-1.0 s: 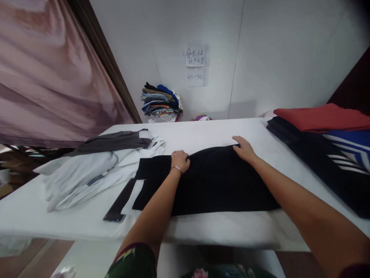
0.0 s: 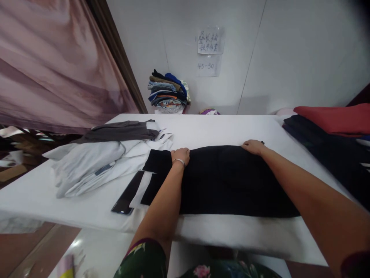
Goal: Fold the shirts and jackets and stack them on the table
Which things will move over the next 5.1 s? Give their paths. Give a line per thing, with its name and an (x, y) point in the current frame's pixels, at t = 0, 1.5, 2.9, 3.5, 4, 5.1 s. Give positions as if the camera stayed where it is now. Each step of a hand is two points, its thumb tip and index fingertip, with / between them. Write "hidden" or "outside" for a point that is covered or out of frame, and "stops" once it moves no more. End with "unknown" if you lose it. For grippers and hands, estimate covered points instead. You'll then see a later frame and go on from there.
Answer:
black long-sleeved top: (217, 181) (224, 182) (218, 181) (218, 181) (216, 181) (218, 178)
left hand: (189, 150)/(189, 153) (219, 178)/(218, 176) unknown
right hand: (242, 145)/(242, 147) (287, 147)/(276, 144) (233, 150)/(235, 150) (234, 151)/(241, 149) (233, 151)/(233, 141) (267, 165)/(271, 164)

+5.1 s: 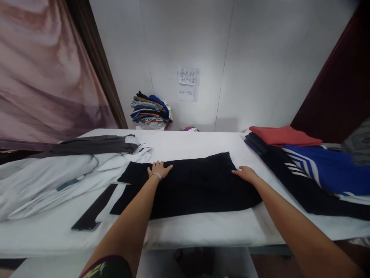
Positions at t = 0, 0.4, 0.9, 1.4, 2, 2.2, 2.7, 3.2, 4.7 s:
black long-sleeved top: (192, 185) (213, 183) (216, 184) (217, 185) (220, 186) (218, 188) (215, 192) (215, 192) (205, 184)
left hand: (171, 165)/(163, 161) (181, 168)/(175, 162) (186, 178)/(181, 171) (182, 181)/(178, 171) (172, 194)/(169, 184) (165, 192)/(162, 183) (153, 202)/(150, 196) (145, 202)/(146, 197) (139, 194)/(139, 195)
right hand: (231, 171)/(236, 171) (243, 167)/(244, 166) (244, 169)/(245, 159) (230, 191)/(227, 176) (230, 205)/(225, 189) (233, 203)/(228, 187) (216, 210)/(211, 190) (197, 217)/(190, 201) (171, 220)/(164, 211)

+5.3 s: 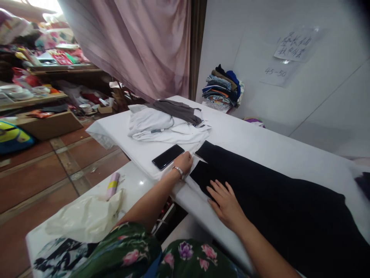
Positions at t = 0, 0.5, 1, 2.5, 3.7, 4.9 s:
black long-sleeved top: (269, 207) (271, 207) (274, 210) (277, 206) (268, 199) (247, 188)
left hand: (191, 158)/(191, 159) (191, 159)/(190, 160) (205, 168)/(196, 171) (213, 169)/(211, 157) (215, 155)/(210, 152) (222, 154)/(220, 147)
right hand: (211, 200)/(206, 188) (208, 201)/(205, 188) (208, 203)/(205, 188) (226, 186)/(231, 173) (282, 193)/(280, 184) (300, 206)/(300, 195)

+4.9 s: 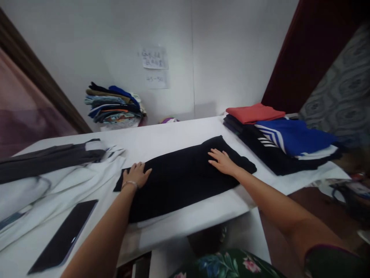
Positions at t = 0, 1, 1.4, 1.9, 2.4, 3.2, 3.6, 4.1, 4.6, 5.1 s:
left hand: (150, 169)/(145, 164) (150, 167)/(146, 163) (155, 160)/(150, 157) (204, 161)/(202, 154) (193, 163)/(197, 156) (193, 161)/(196, 155) (191, 163)/(195, 158) (192, 163)/(196, 158) (191, 159)/(194, 155) (208, 159)/(206, 155)
right hand: (210, 160)/(208, 153) (253, 166)/(249, 161) (249, 163)/(246, 156) (236, 167)/(234, 159) (236, 167)/(234, 160) (208, 150)/(207, 144) (216, 137)/(215, 134) (218, 137)/(219, 138) (223, 139)/(223, 141) (250, 158)/(247, 157)

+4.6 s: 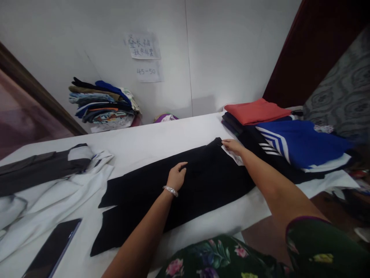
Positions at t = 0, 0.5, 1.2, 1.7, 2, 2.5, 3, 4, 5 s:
left hand: (185, 169)/(188, 164) (201, 173)/(200, 166) (212, 185)/(212, 183) (203, 177)/(199, 167) (201, 178)/(196, 167) (200, 179)/(196, 168) (201, 179)/(196, 168) (202, 179)/(197, 168) (220, 193)/(222, 183)
right hand: (221, 143)/(220, 145) (249, 167)/(247, 164) (248, 174)/(244, 167) (222, 172)/(222, 162) (218, 167)/(218, 156) (208, 153)/(211, 146) (216, 139)/(219, 137) (212, 149)/(213, 141) (258, 177)/(256, 172)

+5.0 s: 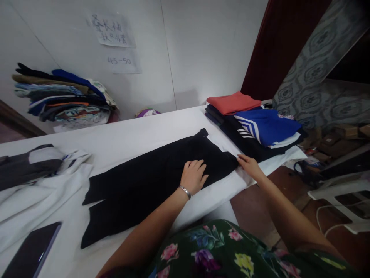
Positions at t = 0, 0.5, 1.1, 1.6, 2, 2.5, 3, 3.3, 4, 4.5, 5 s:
black long-sleeved top: (168, 175) (166, 175) (169, 175) (179, 172) (191, 166) (184, 172) stops
left hand: (207, 175)/(207, 166) (201, 168)/(202, 167) (197, 168)/(196, 161) (189, 170)/(184, 159) (184, 174)/(181, 164) (100, 198)/(86, 200) (99, 195)/(94, 202) (98, 196)/(93, 201) (92, 214)/(89, 218) (86, 212)/(88, 217) (90, 196)/(87, 209)
right hand: (237, 159)/(236, 155) (235, 162)/(230, 155) (213, 156)/(211, 145) (208, 159)/(208, 152) (185, 157)/(184, 150) (187, 158)/(185, 151) (187, 158)/(186, 151) (187, 159)/(185, 152) (187, 159)/(185, 153) (187, 160)/(186, 153) (186, 158)/(184, 146)

